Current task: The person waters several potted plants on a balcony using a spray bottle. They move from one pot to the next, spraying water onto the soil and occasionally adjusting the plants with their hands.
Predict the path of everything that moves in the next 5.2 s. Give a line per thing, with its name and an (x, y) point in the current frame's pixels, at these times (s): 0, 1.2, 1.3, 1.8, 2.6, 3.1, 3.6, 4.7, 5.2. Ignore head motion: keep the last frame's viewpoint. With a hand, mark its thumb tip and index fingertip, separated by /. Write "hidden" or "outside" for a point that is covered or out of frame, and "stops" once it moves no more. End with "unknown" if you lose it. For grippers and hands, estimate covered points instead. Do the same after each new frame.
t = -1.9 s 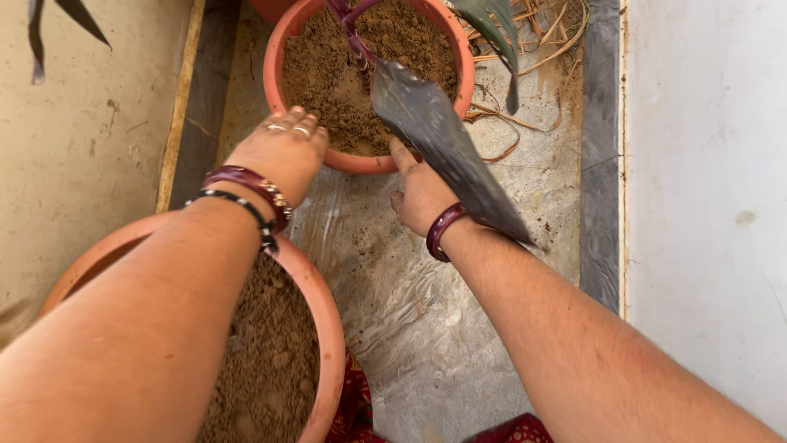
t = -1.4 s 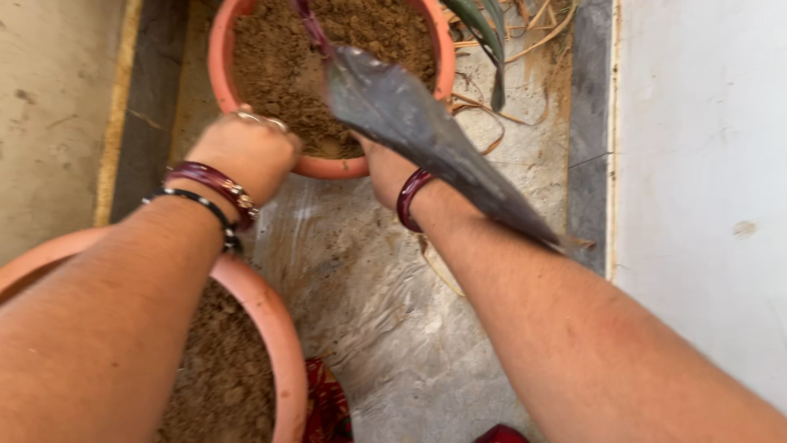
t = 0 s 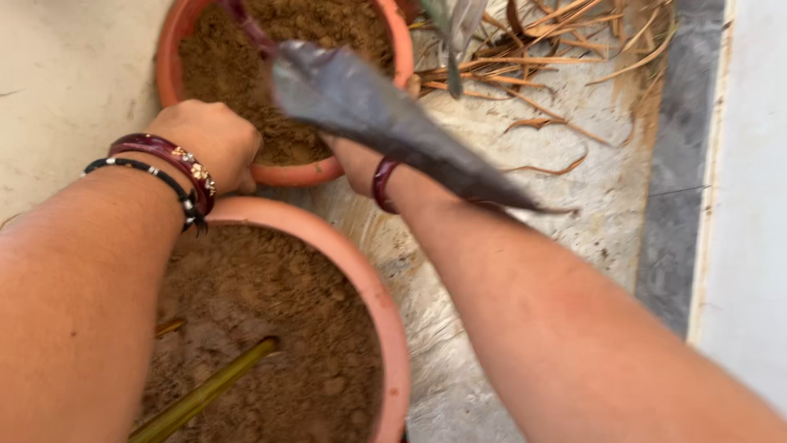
terracotta pot with purple-leaved plant: (285, 76) (78, 228) (78, 228) (78, 228) (78, 228) (78, 228) (78, 228) hidden hidden

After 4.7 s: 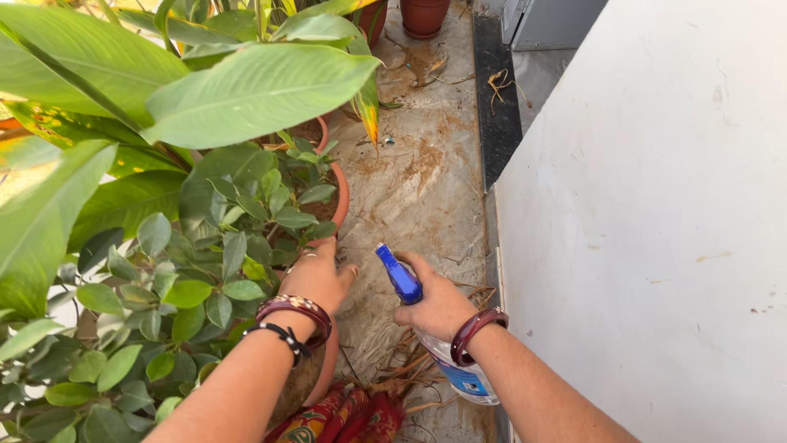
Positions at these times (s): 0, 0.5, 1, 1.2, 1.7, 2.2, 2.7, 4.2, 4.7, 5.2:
clear spray bottle with blue nozzle: (443, 338) (413, 343) (423, 336) (407, 326) (404, 309) (398, 302) (386, 304) (396, 292) (375, 294) (426, 235)
left hand: (350, 274)/(327, 242) (286, 332)/(295, 292) (265, 314)/(287, 285) (263, 315)/(285, 281) (252, 312)/(275, 276) (263, 297)/(283, 267) (247, 304)/(283, 271) (259, 296)/(285, 266) (269, 298)/(261, 278) (328, 243)/(322, 230)
right hand: (395, 318)/(399, 266) (381, 348)/(369, 307) (378, 357)/(366, 344) (370, 345)/(351, 331) (359, 326)/(340, 308) (359, 320)/(348, 308) (357, 312)/(344, 299) (356, 326)/(347, 308) (351, 308)/(338, 277) (381, 235)/(386, 219)

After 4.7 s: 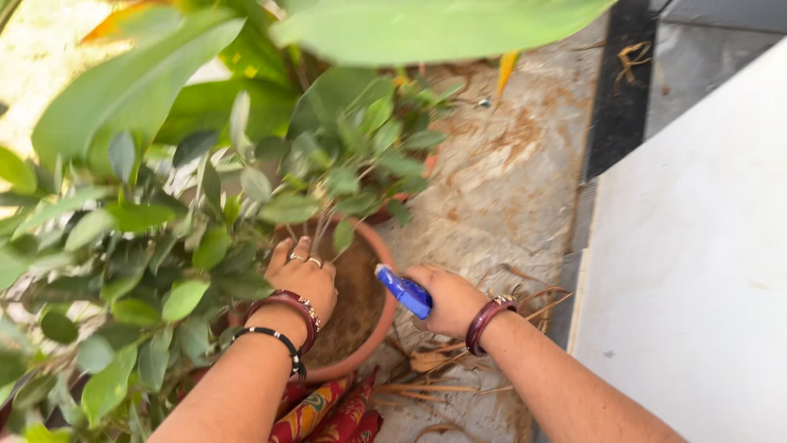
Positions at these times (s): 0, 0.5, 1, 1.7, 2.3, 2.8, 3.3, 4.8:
clear spray bottle with blue nozzle: (449, 317) (519, 285) (538, 257) (519, 212) (505, 190) (504, 179) hidden outside
left hand: (331, 290)/(323, 265) (404, 251)/(394, 231) (379, 184)/(387, 168) (371, 161)/(381, 144) (375, 165)/(381, 147) (377, 161)/(384, 147) (457, 102)/(456, 90) outside
right hand: (414, 318)/(405, 283) (469, 261)/(469, 237) (488, 234)/(490, 220) (457, 207)/(461, 202) (447, 190)/(452, 183) (445, 179)/(453, 168) (523, 97)/(520, 73) outside

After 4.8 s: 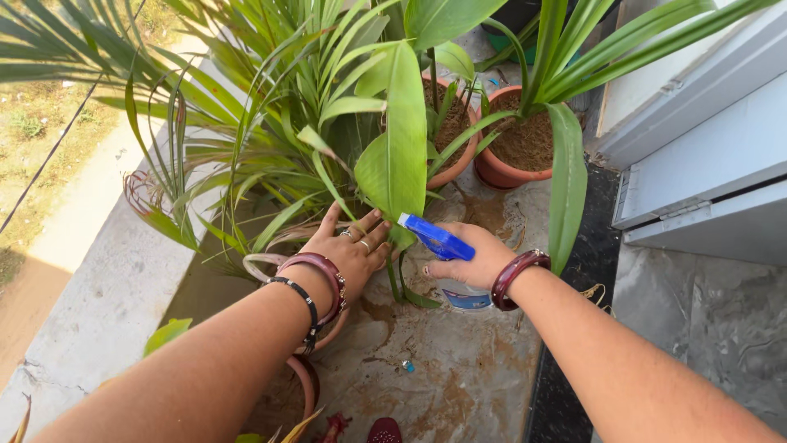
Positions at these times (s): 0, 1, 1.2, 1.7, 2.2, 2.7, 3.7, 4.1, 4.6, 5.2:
clear spray bottle with blue nozzle: (457, 268) (496, 101) (497, 94) (486, 99) (467, 118) (463, 126) (461, 170) stops
left hand: (360, 280)/(391, 244) (441, 136)/(462, 106) (441, 139)/(451, 116) (470, 133)/(464, 116) (459, 139)/(448, 119) (425, 153)/(420, 128) (440, 156)/(435, 137) (451, 147)/(450, 129) (453, 134)/(460, 108) (476, 144)/(475, 123)
right hand: (429, 273)/(428, 238) (475, 113)/(457, 98) (475, 108)/(452, 93) (474, 112)/(454, 101) (452, 128)/(438, 117) (446, 128)/(442, 120) (461, 167)/(455, 153) (481, 161)/(472, 150) (507, 96)/(496, 91) (532, 76)/(524, 80)

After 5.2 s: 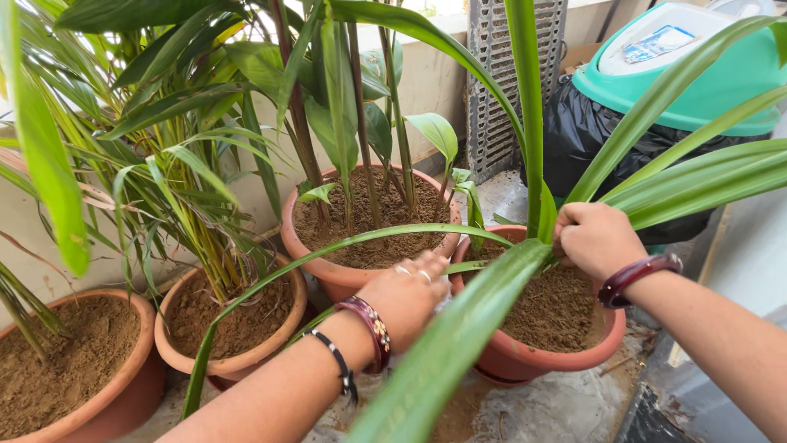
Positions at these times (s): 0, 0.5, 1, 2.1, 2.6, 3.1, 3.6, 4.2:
left hand: (446, 314)/(454, 277) (487, 278)/(472, 250) (472, 296)/(462, 268) (448, 329)/(434, 290) (471, 320)/(458, 267) (472, 320)/(457, 275) (473, 322)/(460, 276) (456, 326)/(458, 276)
right hand: (572, 231)/(558, 236) (512, 278)/(492, 260) (509, 284)/(501, 275) (485, 317)/(471, 301) (536, 321)/(514, 287) (515, 323)/(494, 294) (497, 325)/(479, 306) (549, 314)/(545, 291)

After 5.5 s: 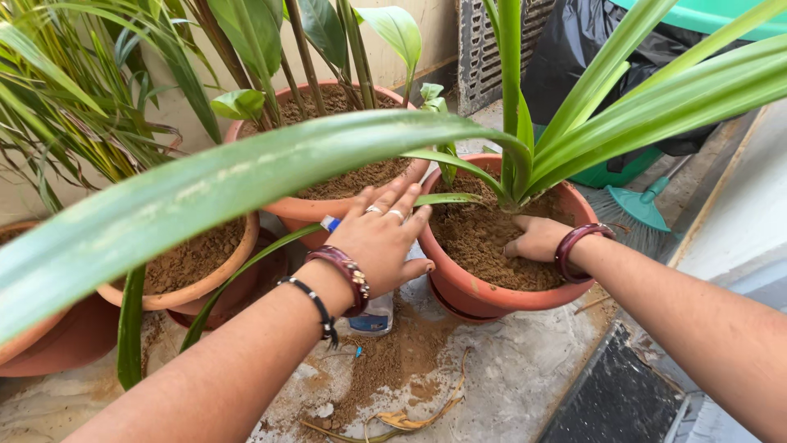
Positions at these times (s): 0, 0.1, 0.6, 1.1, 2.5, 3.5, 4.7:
left hand: (428, 268)/(427, 206) (440, 274)/(443, 218) (450, 273)/(444, 219) (440, 273)/(424, 210) (459, 274)/(450, 200) (495, 287)/(478, 207) (450, 287)/(450, 217)
right hand: (503, 251)/(505, 225) (500, 253)/(488, 227) (484, 262)/(455, 233) (466, 261)/(442, 245) (453, 257)/(442, 243) (533, 241)/(544, 221) (511, 317)/(508, 299)

